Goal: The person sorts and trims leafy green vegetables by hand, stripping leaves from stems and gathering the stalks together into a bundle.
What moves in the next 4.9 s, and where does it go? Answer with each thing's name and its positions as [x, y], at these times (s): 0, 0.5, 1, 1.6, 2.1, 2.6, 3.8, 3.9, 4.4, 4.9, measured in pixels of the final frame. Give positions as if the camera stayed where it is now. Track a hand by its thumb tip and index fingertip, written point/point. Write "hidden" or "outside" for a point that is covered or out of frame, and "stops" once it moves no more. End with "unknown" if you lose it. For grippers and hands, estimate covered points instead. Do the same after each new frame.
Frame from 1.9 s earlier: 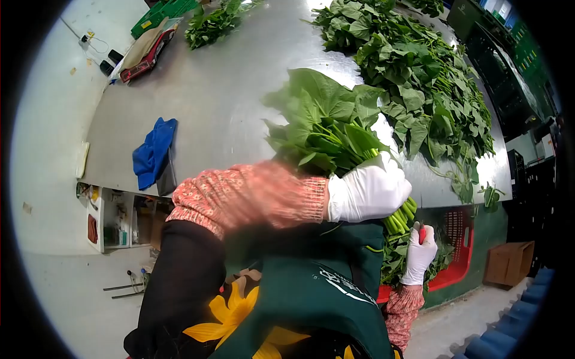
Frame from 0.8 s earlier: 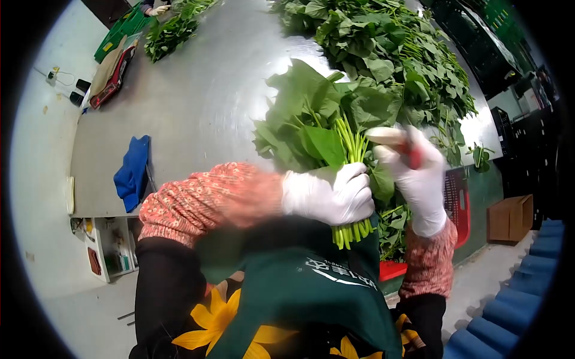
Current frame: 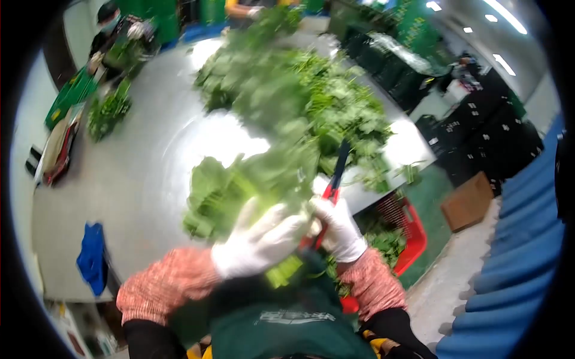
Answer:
thick bundle of leafy greens: [252, 202] [243, 206] [180, 169] [144, 194] [130, 209] [128, 217] [78, 166] [80, 168] [86, 169] [86, 169]
red utility knife: [331, 193] [382, 226] [399, 230] [289, 230] [373, 218] [314, 211] [256, 183] [263, 187] [267, 193] [217, 198]
left hand: [290, 244]/[296, 236] [282, 238]/[318, 235] [130, 158]/[136, 148] [125, 211]/[127, 204] [120, 216]/[121, 210] [89, 209]/[90, 201] [104, 134]/[87, 138] [96, 135]/[84, 141] [173, 160]/[173, 131] [239, 268]/[238, 244]
right hand: [311, 200]/[307, 197] [420, 199]/[410, 199] [387, 228]/[398, 215] [288, 230]/[283, 203] [374, 220]/[374, 207] [308, 210]/[308, 193] [254, 180]/[253, 165] [255, 180]/[256, 167] [260, 186]/[262, 171] [219, 205]/[220, 189]

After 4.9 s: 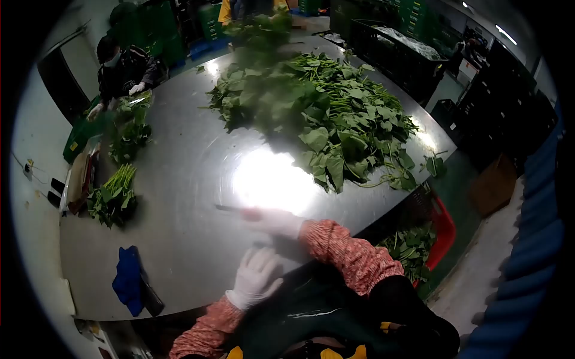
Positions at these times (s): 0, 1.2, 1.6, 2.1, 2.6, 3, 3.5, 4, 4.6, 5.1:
red utility knife: [250, 214] [222, 226] stops
handful of untrimmed leafy stalks: hidden [303, 94] [286, 113] [328, 162] [322, 200] [298, 200] stops
small bunch of leafy stalks: hidden hidden hidden hidden hidden [326, 165] [322, 151] [283, 178] [275, 204] [261, 208]
right hand: [253, 222]/[253, 206] [322, 110]/[316, 85] [315, 110]/[315, 102] [347, 179]/[367, 147] [351, 220]/[355, 212] [346, 205]/[346, 200] [329, 205]/[332, 195] [302, 237]/[311, 231] [325, 239]/[322, 233] [319, 237]/[314, 239]

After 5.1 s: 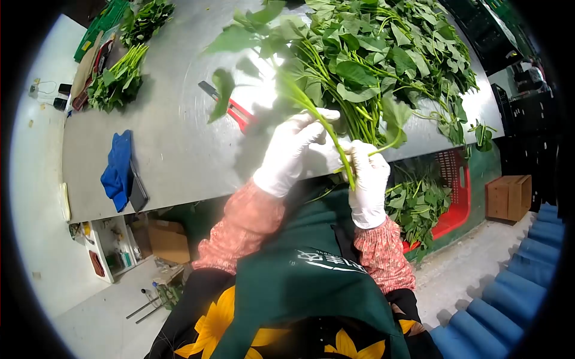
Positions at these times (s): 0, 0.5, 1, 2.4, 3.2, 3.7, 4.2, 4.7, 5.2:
small bunch of leafy stalks: [287, 85] [262, 63] [217, 80] [243, 85] [202, 82] [151, 95] [189, 86] [182, 95] [186, 95]
left hand: [322, 123]/[330, 115] [293, 109]/[290, 96] [291, 112]/[307, 124] [296, 106]/[306, 107] [254, 93]/[267, 97] [227, 99]/[244, 129] [252, 105]/[263, 104] [238, 112]/[245, 110] [245, 114]/[250, 115]
right hand: [354, 147]/[346, 148] [426, 137]/[413, 123] [421, 89]/[424, 84] [425, 166]/[449, 146] [419, 174]/[426, 161] [356, 110]/[362, 108] [326, 125]/[340, 117] [304, 142]/[309, 136] [313, 141]/[318, 129]

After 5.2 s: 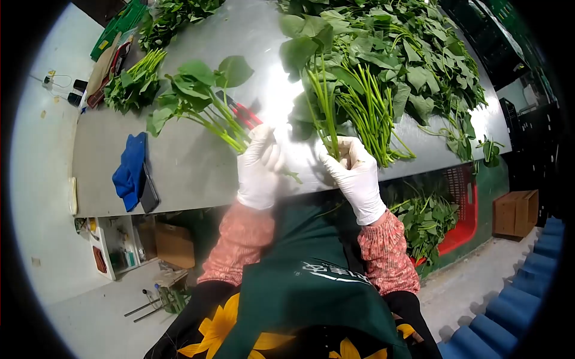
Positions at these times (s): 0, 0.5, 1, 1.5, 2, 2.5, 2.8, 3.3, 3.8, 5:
small bunch of leafy stalks: [207, 103] [243, 92] [268, 100] [240, 101] [253, 106] [252, 103] [251, 83] [287, 96] [314, 97] [253, 94]
left hand: [263, 126]/[268, 127] [302, 138]/[305, 140] [316, 148]/[315, 150] [287, 124]/[297, 128] [293, 137]/[309, 140] [292, 141]/[306, 148] [303, 140]/[315, 149] [320, 145]/[330, 163] [337, 159]/[337, 160] [312, 144]/[329, 159]
right hand: [326, 155]/[332, 144] [313, 175]/[323, 152] [334, 156]/[336, 148] [450, 169]/[422, 144] [334, 178]/[336, 168] [327, 189]/[326, 183] [344, 183]/[347, 176] [348, 175]/[348, 169] [333, 139]/[340, 138] unknown

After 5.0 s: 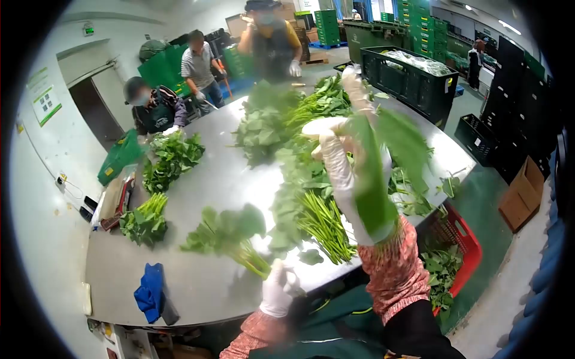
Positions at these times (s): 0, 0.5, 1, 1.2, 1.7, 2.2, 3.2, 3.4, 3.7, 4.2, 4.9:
handful of untrimmed leafy stalks: [314, 215] [314, 215] [314, 215] [314, 215] [312, 216] [304, 199] [280, 212] stops
small bunch of leafy stalks: [234, 238] [231, 243] [238, 243] [235, 247] [234, 248] [225, 251] [227, 250] [218, 251] [220, 252] [212, 248] [256, 235]
left hand: [277, 261]/[290, 267] [281, 259]/[299, 262] [287, 263]/[304, 267] [297, 277]/[302, 269] [285, 267]/[300, 270] [272, 266]/[286, 271] [280, 269]/[287, 269] [270, 267]/[280, 266] [276, 271]/[283, 268] [262, 259]/[270, 258] [306, 262]/[310, 260]
right hand: [330, 143]/[330, 129] [320, 211]/[315, 200] [418, 233]/[410, 223] [362, 245]/[363, 233] [326, 254]/[343, 230] [331, 228]/[336, 216] [316, 210]/[318, 206] [313, 222]/[317, 217] [305, 222]/[307, 209] [279, 236]/[286, 235] [345, 257]/[346, 252]

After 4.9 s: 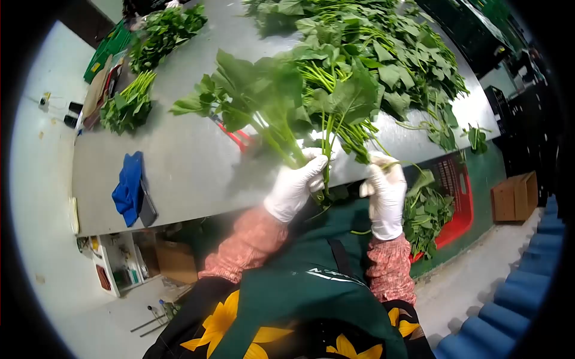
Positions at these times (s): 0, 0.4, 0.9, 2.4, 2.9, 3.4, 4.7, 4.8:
small bunch of leafy stalks: [261, 108] [261, 110] [201, 129] [219, 122] [239, 123] [235, 124] [256, 123] [251, 123]
left hand: [323, 157]/[327, 156] [326, 162]/[326, 161] [292, 164]/[297, 151] [286, 154]/[293, 149] [296, 162]/[299, 151] [283, 157]/[289, 155] [317, 185]/[315, 182] [315, 185]/[311, 185]
right hand: [373, 164]/[374, 158] [344, 172]/[346, 174] [362, 132]/[358, 124] [353, 141]/[343, 124] [291, 153]/[294, 135] [304, 152]/[306, 151] [323, 142]/[325, 136] [373, 117]/[365, 123]

